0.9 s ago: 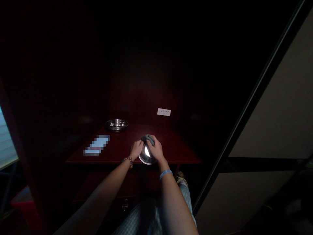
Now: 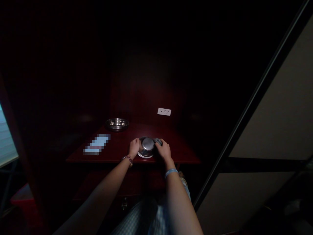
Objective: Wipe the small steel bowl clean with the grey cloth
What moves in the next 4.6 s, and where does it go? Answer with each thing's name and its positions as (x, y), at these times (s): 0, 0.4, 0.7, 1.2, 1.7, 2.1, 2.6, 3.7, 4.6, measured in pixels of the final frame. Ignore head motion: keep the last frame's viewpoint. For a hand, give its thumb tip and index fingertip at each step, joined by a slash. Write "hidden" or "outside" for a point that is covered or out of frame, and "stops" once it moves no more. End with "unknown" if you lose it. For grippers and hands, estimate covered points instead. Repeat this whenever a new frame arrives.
grey cloth: (158, 142) (157, 146) (156, 148) (153, 151) (153, 141) (150, 141) (150, 141) (147, 141) (145, 143)
right hand: (156, 142)/(156, 141) (156, 144)/(157, 143) (155, 144)/(156, 144) (153, 144)/(153, 147) (158, 137)/(154, 140) (156, 138)/(155, 136) (156, 140)/(158, 134) (145, 144)/(147, 135) (145, 147)/(142, 137)

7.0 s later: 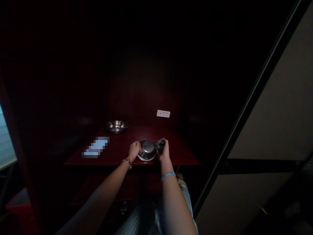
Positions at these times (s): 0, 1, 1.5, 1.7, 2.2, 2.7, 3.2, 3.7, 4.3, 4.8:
small steel bowl: (147, 150) (146, 151) (145, 151) (145, 151) (145, 153) (144, 154) (143, 154) stops
grey cloth: (160, 144) (154, 141) (149, 141) (148, 141) (146, 140) (147, 146) (149, 146) (148, 144) (152, 148) (150, 146)
right hand: (165, 140)/(161, 141) (156, 140)/(168, 136) (153, 142)/(156, 134) (151, 142)/(158, 135) (150, 139)/(153, 133) (158, 138)/(157, 135) (159, 146)/(154, 139) (149, 144)/(151, 142) (141, 147)/(141, 138) (146, 144)/(144, 138)

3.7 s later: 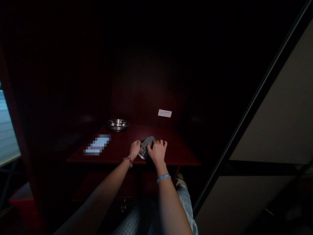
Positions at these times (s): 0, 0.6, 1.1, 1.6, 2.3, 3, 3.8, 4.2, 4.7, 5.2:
small steel bowl: (143, 152) (141, 154) (142, 153) (145, 151) (145, 146) stops
grey cloth: (149, 144) (153, 147) (151, 146) (151, 144) (156, 148) (154, 151) stops
right hand: (150, 143)/(152, 141) (142, 146)/(142, 137) (147, 143)/(145, 137) (154, 141)/(152, 137) (160, 139)/(153, 138) (157, 144)/(152, 144) stops

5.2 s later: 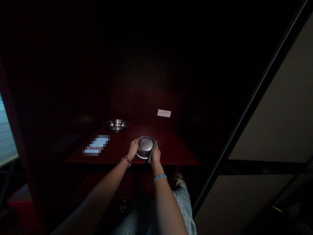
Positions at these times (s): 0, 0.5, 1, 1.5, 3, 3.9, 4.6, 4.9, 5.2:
small steel bowl: (145, 148) (145, 148) (145, 147) (145, 147) (145, 148) (148, 143) (144, 141) (144, 142) (145, 144)
left hand: (139, 138)/(140, 142) (139, 139)/(140, 142) (138, 138)/(139, 142) (137, 136)/(141, 141) (138, 136)/(141, 141) (141, 138)/(142, 138) (138, 135)/(140, 134) (143, 137)/(144, 137) (144, 139)/(145, 140)

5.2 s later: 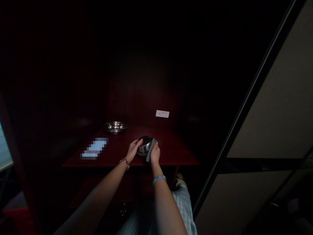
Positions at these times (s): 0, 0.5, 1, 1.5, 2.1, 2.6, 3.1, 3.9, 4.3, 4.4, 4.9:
grey cloth: (151, 149) (152, 151) (152, 151) (153, 149) (151, 150) (152, 152) (151, 150) (152, 151) (153, 149) (153, 149) (146, 144)
right hand: (156, 142)/(151, 143) (156, 144)/(150, 145) (155, 144)/(150, 145) (158, 143)/(153, 141) (154, 141)/(149, 142) (154, 143)/(148, 145) (155, 143)/(150, 142) (156, 144)/(152, 146) (159, 144)/(154, 144) (160, 143)/(155, 143) (150, 141)/(148, 139)

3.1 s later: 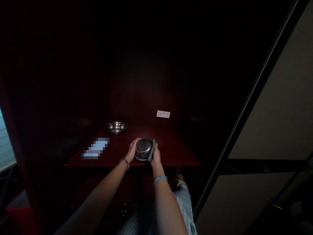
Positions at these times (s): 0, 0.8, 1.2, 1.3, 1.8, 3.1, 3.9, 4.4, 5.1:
small steel bowl: (143, 149) (144, 150) (144, 150) (144, 150) (142, 150) hidden (140, 153) stops
grey cloth: (152, 150) (153, 151) (154, 150) (154, 150) (147, 144) (147, 147) stops
right hand: (156, 143)/(151, 143) (157, 144)/(152, 146) (160, 144)/(155, 144) (161, 144)/(156, 144) (151, 141)/(149, 139) (138, 150)/(137, 142) (146, 145)/(147, 139) stops

